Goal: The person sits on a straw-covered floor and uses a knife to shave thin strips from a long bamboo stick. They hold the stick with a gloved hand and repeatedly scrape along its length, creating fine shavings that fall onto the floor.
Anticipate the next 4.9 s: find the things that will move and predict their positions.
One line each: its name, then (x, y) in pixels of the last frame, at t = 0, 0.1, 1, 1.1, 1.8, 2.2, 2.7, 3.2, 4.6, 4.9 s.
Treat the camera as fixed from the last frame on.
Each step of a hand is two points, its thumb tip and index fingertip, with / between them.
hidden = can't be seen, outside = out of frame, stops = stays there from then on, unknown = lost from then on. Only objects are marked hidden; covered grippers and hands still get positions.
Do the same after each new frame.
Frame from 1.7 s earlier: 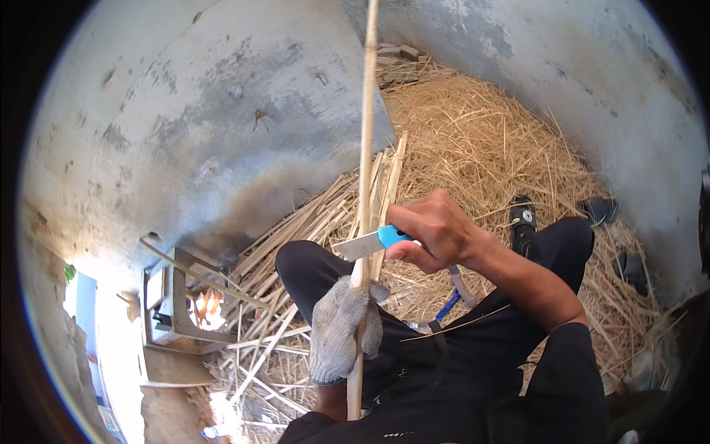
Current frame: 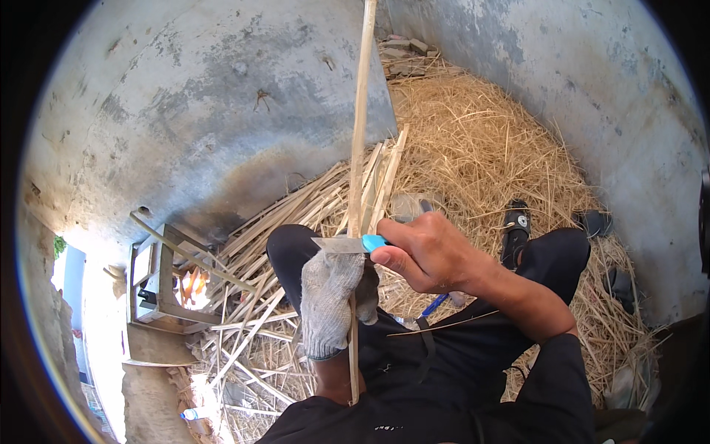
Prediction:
long bamboo stick: (356, 189) (360, 189) (393, 174) (381, 180) (385, 183) (366, 191) (407, 193) (442, 208) (415, 185) (414, 176)
blue utility knife: (374, 243) (378, 234) (409, 191) (450, 146) (399, 228) (600, 113) (414, 230) (518, 111) (448, 160) (454, 162)
left hand: (352, 246)/(365, 252) (352, 248)/(371, 251) (384, 224)/(395, 235) (366, 235)/(374, 249) (374, 261)/(386, 266) (362, 278)/(363, 295) (396, 266)/(399, 277) (410, 321)/(411, 326) (418, 262)/(407, 261) (419, 265)/(407, 264)
right hand: (373, 254)/(394, 250) (377, 246)/(396, 247) (397, 198)/(426, 190) (437, 156)/(454, 170) (385, 253)/(418, 229) (594, 99)/(582, 119) (398, 250)/(430, 231) (515, 102)/(509, 129) (426, 166)/(405, 178) (429, 165)/(414, 175)

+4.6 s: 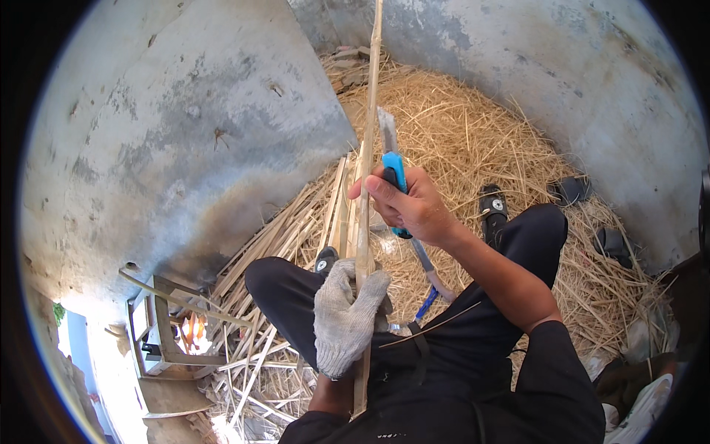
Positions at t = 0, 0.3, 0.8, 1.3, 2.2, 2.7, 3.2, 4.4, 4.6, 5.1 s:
long bamboo stick: (365, 200) (362, 191) (368, 162) (371, 101) (318, 99) (312, 162) (312, 158) (371, 174) (359, 185) (350, 198)
blue utility knife: (393, 169) (400, 169) (408, 161) (423, 124) (377, 119) (373, 203) (375, 199) (393, 204) (380, 210) (370, 221)
left hand: (384, 274)/(375, 274) (384, 277)/(375, 277) (386, 272)/(370, 265) (387, 242)/(373, 237) (377, 177)/(368, 166) (395, 251)/(385, 244) (395, 247)/(387, 240) (362, 250)/(383, 249) (351, 256)/(371, 254) (350, 274)/(358, 267)
right hand: (370, 180)/(355, 195) (374, 178)/(363, 190) (375, 172)/(361, 174) (381, 126)/(359, 130) (333, 120)/(324, 127) (348, 208)/(343, 215) (350, 206)/(346, 208) (381, 182)/(403, 203) (370, 188)/(390, 209) (358, 209)/(378, 223)

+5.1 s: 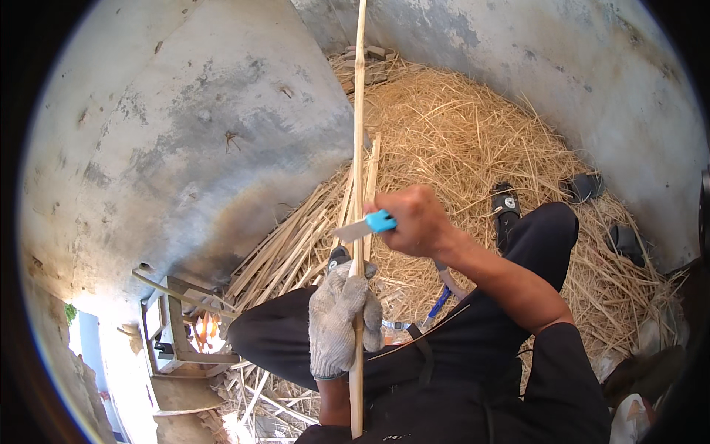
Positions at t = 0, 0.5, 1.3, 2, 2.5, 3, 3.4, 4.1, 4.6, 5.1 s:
long bamboo stick: (358, 200) (356, 200) (386, 206) (342, 211) (368, 209) (332, 208) (346, 211) (347, 217) (324, 223) (357, 223)
blue utility knife: (379, 222) (372, 205) (406, 144) (381, 289) (385, 211) (434, 138) (368, 255) (369, 242) (415, 177) (389, 150)
left hand: (359, 275)/(367, 268) (357, 271)/(369, 266) (380, 306)/(388, 297) (343, 310)/(356, 299) (363, 318)/(376, 307) (338, 330)/(354, 320) (352, 311)/(361, 298) (350, 304)/(363, 291) (328, 317)/(347, 310) (360, 334)/(372, 322)
right hand: (367, 211)/(388, 224) (374, 177)/(388, 196) (404, 141)/(412, 164) (352, 266)/(384, 269) (375, 193)/(395, 210) (417, 134)/(424, 158) (355, 242)/(373, 251) (359, 226)/(380, 238) (396, 174)/(403, 185) (381, 155)/(400, 170)

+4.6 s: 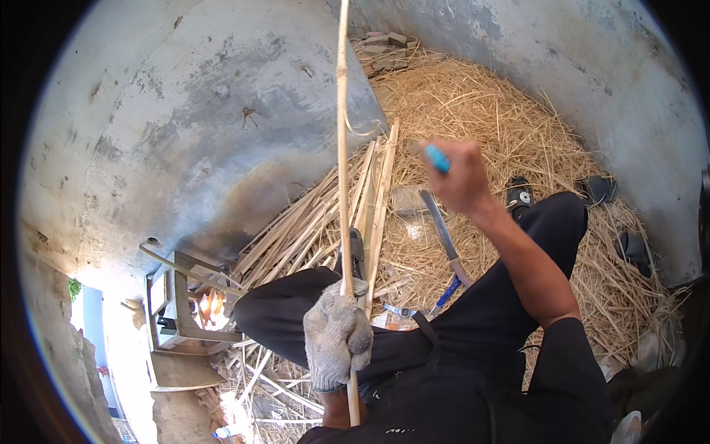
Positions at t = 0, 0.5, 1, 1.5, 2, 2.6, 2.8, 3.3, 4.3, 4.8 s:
long bamboo stick: (344, 198) (377, 199) (402, 202) (310, 225) (376, 191) (376, 182) (393, 185) (375, 165) (364, 194) (351, 197)
blue utility knife: (437, 159) (412, 130) (428, 118) (416, 152) (394, 154) (413, 151) (413, 136) (452, 99) (385, 239) (403, 211)
left hand: (342, 294)/(361, 288) (374, 313)/(386, 302) (390, 318)/(399, 306) (315, 338)/(331, 331) (363, 345)/(374, 337) (364, 344)/(379, 335) (375, 346)/(388, 339) (356, 334)/(381, 324) (359, 286)/(374, 273) (344, 286)/(371, 279)
right hand: (419, 155)/(425, 167) (405, 134)/(423, 151) (430, 103)/(438, 116) (422, 156)/(420, 157) (383, 146)/(397, 154) (400, 133)/(421, 152) (403, 127)/(422, 145) (436, 95)/(446, 115) (365, 222)/(387, 233) (383, 195)/(401, 209)

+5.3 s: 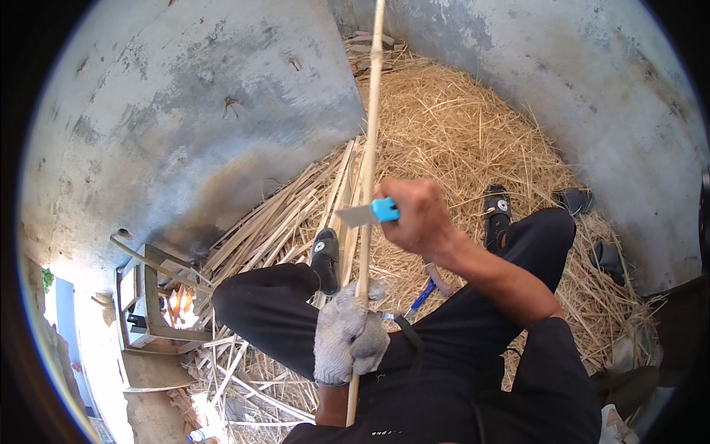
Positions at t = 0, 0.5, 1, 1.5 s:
long bamboo stick: (367, 194) (373, 188) (369, 209) (319, 191)
blue utility knife: (384, 210) (395, 171) (516, 99) (402, 183)
left hand: (356, 302)/(375, 293) (355, 304)/(380, 296) (355, 362)/(367, 357) (315, 293)/(337, 280)
right hand: (376, 184)/(393, 200) (391, 160)/(405, 177) (504, 101)/(497, 112) (375, 185)/(393, 190)

